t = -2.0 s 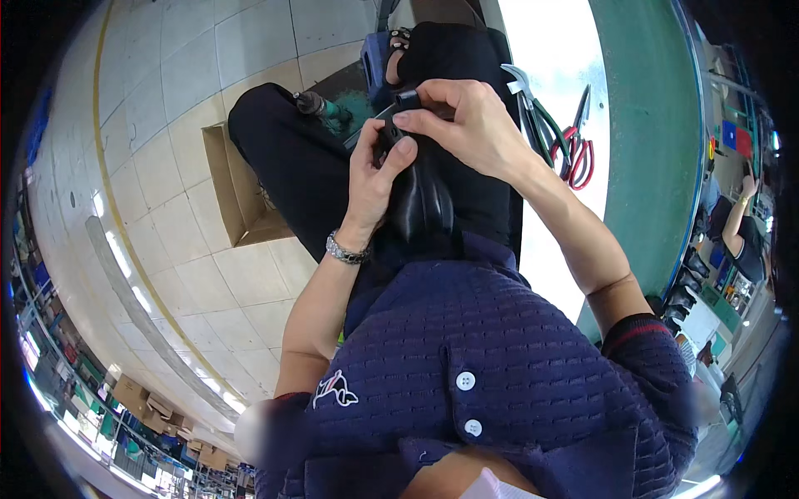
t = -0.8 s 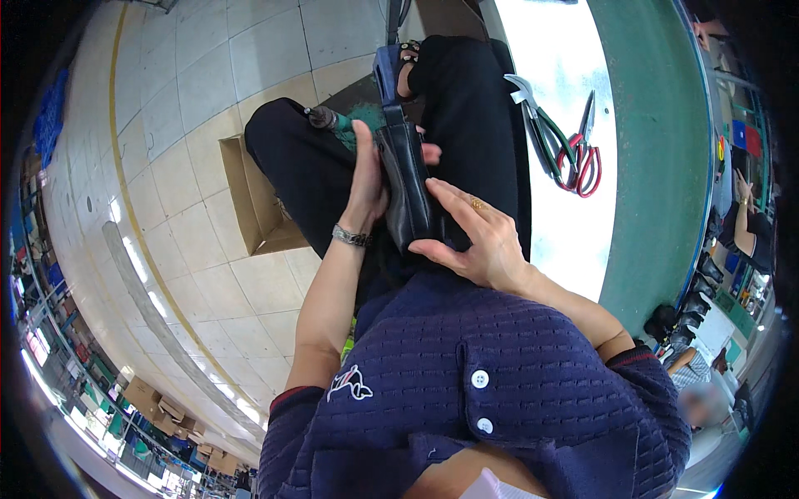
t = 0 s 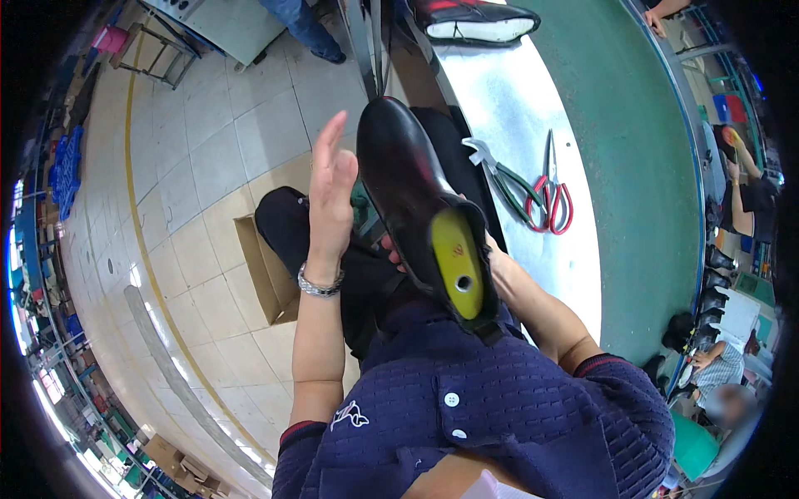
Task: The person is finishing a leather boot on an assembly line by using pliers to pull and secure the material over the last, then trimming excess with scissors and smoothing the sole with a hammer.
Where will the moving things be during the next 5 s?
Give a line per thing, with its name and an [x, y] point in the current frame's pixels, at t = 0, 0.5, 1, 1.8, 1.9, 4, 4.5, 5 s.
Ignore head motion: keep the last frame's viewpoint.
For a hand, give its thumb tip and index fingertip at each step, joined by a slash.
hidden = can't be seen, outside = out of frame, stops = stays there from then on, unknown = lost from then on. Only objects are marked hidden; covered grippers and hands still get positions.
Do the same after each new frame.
black leather boot on yellow last: [422, 206] [435, 195] [435, 191] [466, 143] [472, 129] [646, 218] stops
black leather boot with white insole: [474, 21] [474, 21] [474, 21] [474, 21] [474, 21] hidden [526, 7] [547, 115]
left hand: [349, 164]/[353, 116] [424, 148]/[399, 99] [436, 117]/[402, 104] [486, 107]/[461, 41] [517, 129]/[484, 40] [487, 31]/[498, 17] [557, 8]/outside [524, 186]/[493, 104]
right hand: [457, 188]/[390, 220] [497, 204]/[420, 204] [490, 206]/[421, 185] [479, 201]/[447, 199] [485, 204]/[447, 197] [559, 209]/[559, 211] [582, 204]/[577, 198] [607, 144]/[550, 96]

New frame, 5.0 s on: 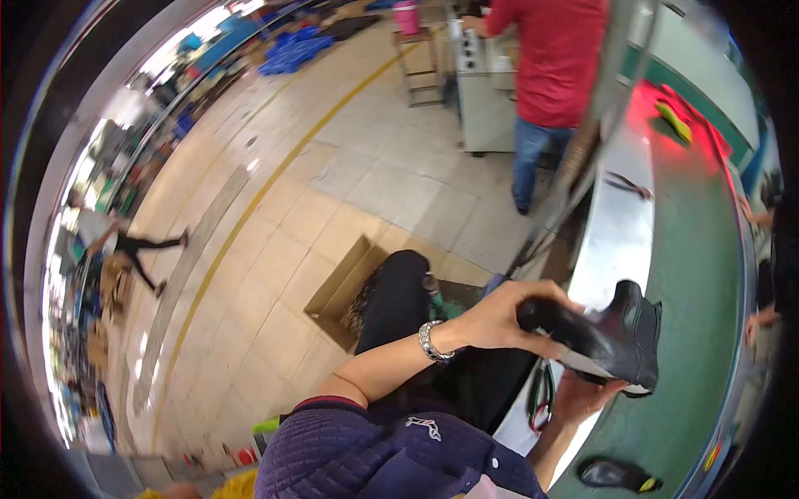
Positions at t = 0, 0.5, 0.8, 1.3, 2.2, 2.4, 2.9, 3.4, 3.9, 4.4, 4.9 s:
black leather boot with white insole: [599, 339] [542, 319] [550, 297] [568, 317] [562, 338] [572, 338] [566, 338] [598, 319] [606, 284] [565, 334] [559, 330]
left hand: [554, 361]/[574, 310] [536, 354]/[547, 282] [522, 360]/[540, 270] [541, 369]/[566, 285] [563, 309]/[559, 322] [550, 339]/[543, 325] [560, 314]/[541, 330] [573, 344]/[580, 298] [615, 254]/[609, 247] [582, 297]/[594, 274] [577, 322]/[587, 278]
right hand: [625, 386]/[615, 337] [520, 360]/[545, 329] [540, 365]/[569, 305] [540, 373]/[579, 328] [568, 363]/[585, 341] [571, 361]/[594, 345] [581, 354]/[584, 339] [605, 338]/[597, 326] [596, 351]/[588, 332] [581, 328]/[608, 311] [577, 328]/[599, 308]

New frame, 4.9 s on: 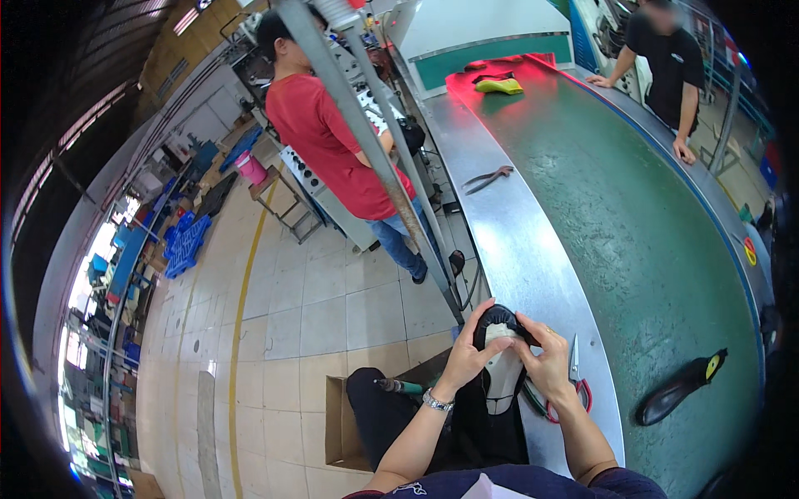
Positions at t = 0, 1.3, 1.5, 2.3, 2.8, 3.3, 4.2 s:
black leather boot with white insole: [502, 358] [485, 413] [482, 419] [464, 421] [464, 419] [467, 413] [459, 415]
left hand: [509, 342]/[493, 302] [494, 407]/[479, 374] [491, 412]/[474, 386] [472, 414]/[456, 388] [473, 405]/[459, 384] [474, 404]/[456, 382] [463, 404]/[450, 387]
right hand: [516, 344]/[520, 316] [508, 379]/[512, 372] [501, 387]/[503, 380] [482, 385]/[484, 371] [488, 369]/[492, 366] [489, 375]/[493, 365] [467, 379]/[471, 362]

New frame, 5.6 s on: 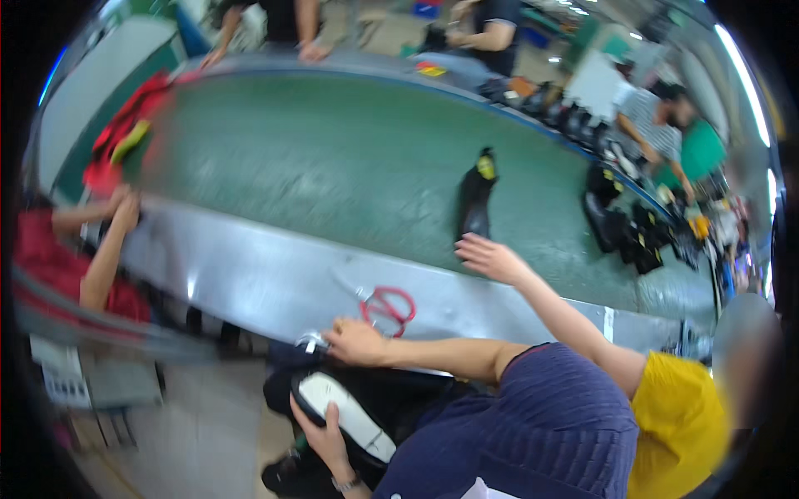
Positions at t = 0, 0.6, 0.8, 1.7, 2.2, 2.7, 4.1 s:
green-handled lasting pliers: [335, 342] [351, 378] [348, 387] [322, 384] [321, 385] [330, 378] [328, 375]
right hand: [332, 352]/[326, 335] [365, 382]/[344, 359] [355, 383]/[344, 361] [330, 373]/[317, 361] [335, 390]/[306, 362] [343, 381]/[316, 354] [350, 378]/[310, 355]

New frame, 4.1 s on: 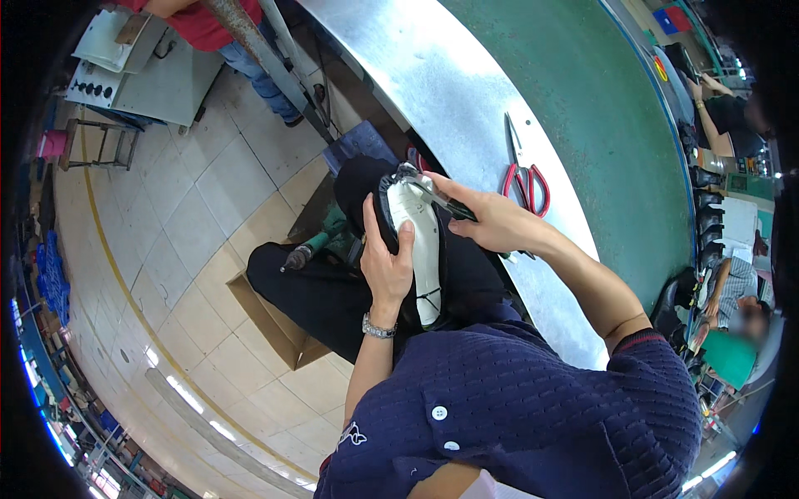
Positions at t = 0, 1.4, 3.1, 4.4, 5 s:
black leather boot with white insole: [416, 249] [407, 250] [416, 301] [411, 273] [399, 263]
green-handled lasting pliers: [447, 203] [444, 173] [465, 136] stops
left hand: [406, 223]/[368, 197] [398, 228]/[370, 198] [431, 300]/[416, 272] [407, 288]/[397, 253] [405, 260]/[393, 221]
right hand: [452, 224]/[430, 171] [461, 190]/[428, 150] [415, 258]/[423, 252] [417, 250]/[408, 236] [386, 223]/[395, 209]

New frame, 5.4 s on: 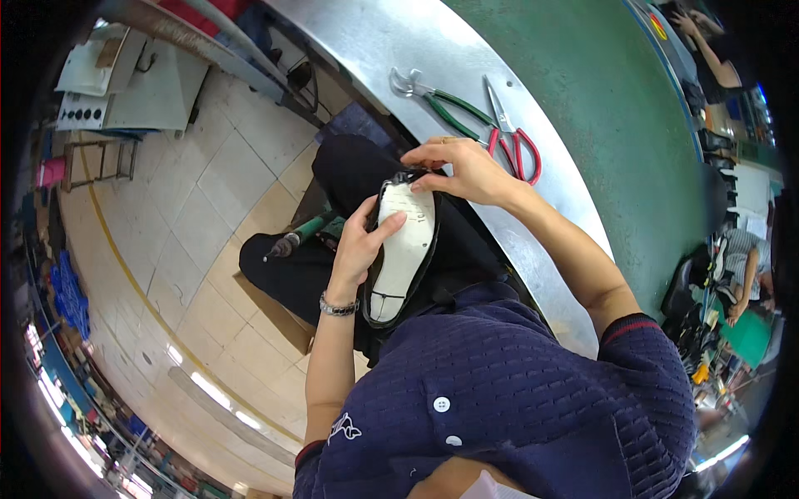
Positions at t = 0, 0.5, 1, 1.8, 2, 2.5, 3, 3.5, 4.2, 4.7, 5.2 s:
black leather boot with white insole: [402, 247] [407, 249] [408, 248] [403, 244] [402, 241] [409, 237] [412, 245] [417, 242] [412, 236] stops
green-handled lasting pliers: [441, 102] [441, 102] [441, 102] [436, 98] [439, 100] [463, 135] [422, 201] [390, 157] [451, 198] [452, 207] [435, 185]
left hand: [405, 216]/[399, 197] [411, 200]/[408, 191] [409, 202]/[404, 189] [398, 199]/[398, 189] [391, 195]/[393, 189] [400, 187]/[395, 188] [406, 192]/[394, 183] [406, 185]/[396, 184] [394, 186]/[390, 183] [395, 188]/[387, 181] [390, 186]/[384, 179]
right hand: [418, 188]/[408, 161] [422, 190]/[423, 179] [417, 179]/[416, 170] [429, 119]/[430, 94] [441, 116]/[443, 88] [410, 139]/[420, 135] [376, 187]/[392, 192] [351, 146]/[370, 152] [470, 222]/[443, 178] [440, 220]/[434, 193] [422, 193]/[416, 165]

